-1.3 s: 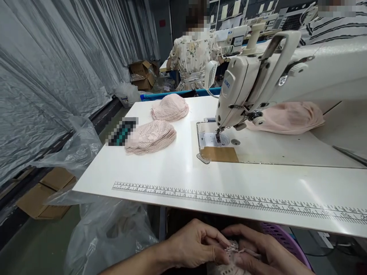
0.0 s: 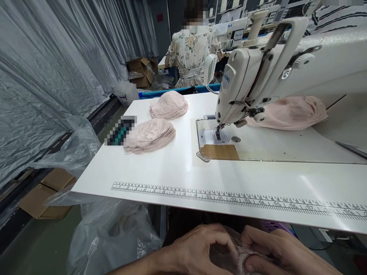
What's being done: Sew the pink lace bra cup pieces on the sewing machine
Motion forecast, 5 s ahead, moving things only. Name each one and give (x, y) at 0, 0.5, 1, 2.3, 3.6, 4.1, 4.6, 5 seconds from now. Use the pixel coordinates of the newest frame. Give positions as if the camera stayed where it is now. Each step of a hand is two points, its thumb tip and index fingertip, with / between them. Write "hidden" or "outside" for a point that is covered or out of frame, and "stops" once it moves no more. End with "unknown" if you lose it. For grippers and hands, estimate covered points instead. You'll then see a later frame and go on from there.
pink lace bra cup with mesh lining: (240, 258) (234, 257) (231, 258) (233, 267) (232, 266) (232, 267) (233, 273) (234, 269)
left hand: outside/(233, 269) outside (220, 258)/(208, 260) outside outside/(224, 273) outside/(228, 273) outside outside

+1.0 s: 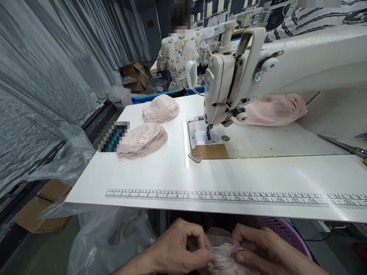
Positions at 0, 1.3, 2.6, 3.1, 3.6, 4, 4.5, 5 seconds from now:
pink lace bra cup with mesh lining: (224, 257) (225, 266) (225, 265) (225, 266) (225, 271) (226, 268) (226, 268) (227, 274)
left hand: (212, 258)/(201, 261) outside outside/(218, 273) outside/(222, 272) outside outside/(223, 274) outside outside
right hand: (232, 251)/(240, 261) (233, 255)/(241, 274) (228, 269)/(244, 274) (229, 274)/(237, 274) (231, 274)/outside (224, 265)/outside (229, 266)/outside (224, 266)/outside

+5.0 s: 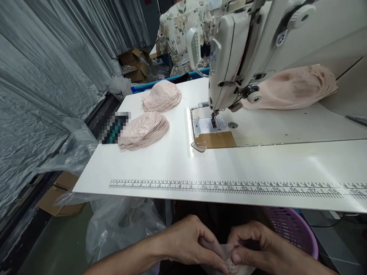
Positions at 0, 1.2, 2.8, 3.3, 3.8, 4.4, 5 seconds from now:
pink lace bra cup with mesh lining: (231, 262) (215, 259) (223, 257) (226, 264) (222, 259) (222, 257) (224, 260)
left hand: (233, 273)/(228, 263) (203, 263)/(209, 250) (187, 243)/(194, 231) outside/(219, 272) (209, 273)/(220, 258) (215, 274)/(223, 266) outside/(229, 267)
right hand: (228, 255)/(235, 265) (232, 258)/(246, 270) unknown

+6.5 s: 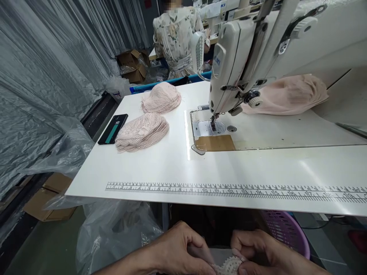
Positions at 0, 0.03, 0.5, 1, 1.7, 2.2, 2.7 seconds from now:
pink lace bra cup with mesh lining: (227, 264) (227, 263) (194, 208) (160, 151) (160, 101) (157, 100) (157, 100)
left hand: outside/(219, 271) outside/(219, 271) (209, 268)/(209, 267) (97, 188)/(143, 167) (142, 95)/(139, 91) (145, 129)/(147, 131) (141, 123)/(139, 124)

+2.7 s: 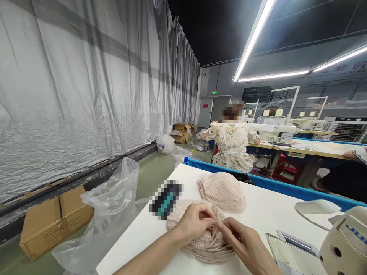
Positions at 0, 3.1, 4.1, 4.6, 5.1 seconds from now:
pink lace cup piece: (204, 229) hidden outside stops
right hand: (219, 225)/(229, 242) outside unknown

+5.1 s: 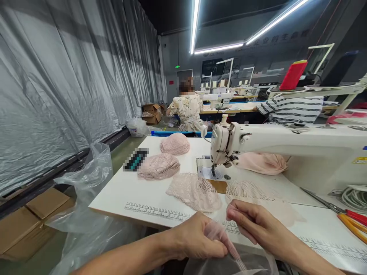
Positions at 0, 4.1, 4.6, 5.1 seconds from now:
sheer pink mesh lining piece: (232, 252) (188, 185) stops
sheer pink mesh lining piece: (261, 163) (366, 176) outside outside
left hand: (225, 252)/(240, 260) (345, 169)/(341, 173) (313, 260)/(283, 253) (260, 263)/(243, 268)
right hand: (225, 206)/(235, 224) outside/(347, 170) outside outside

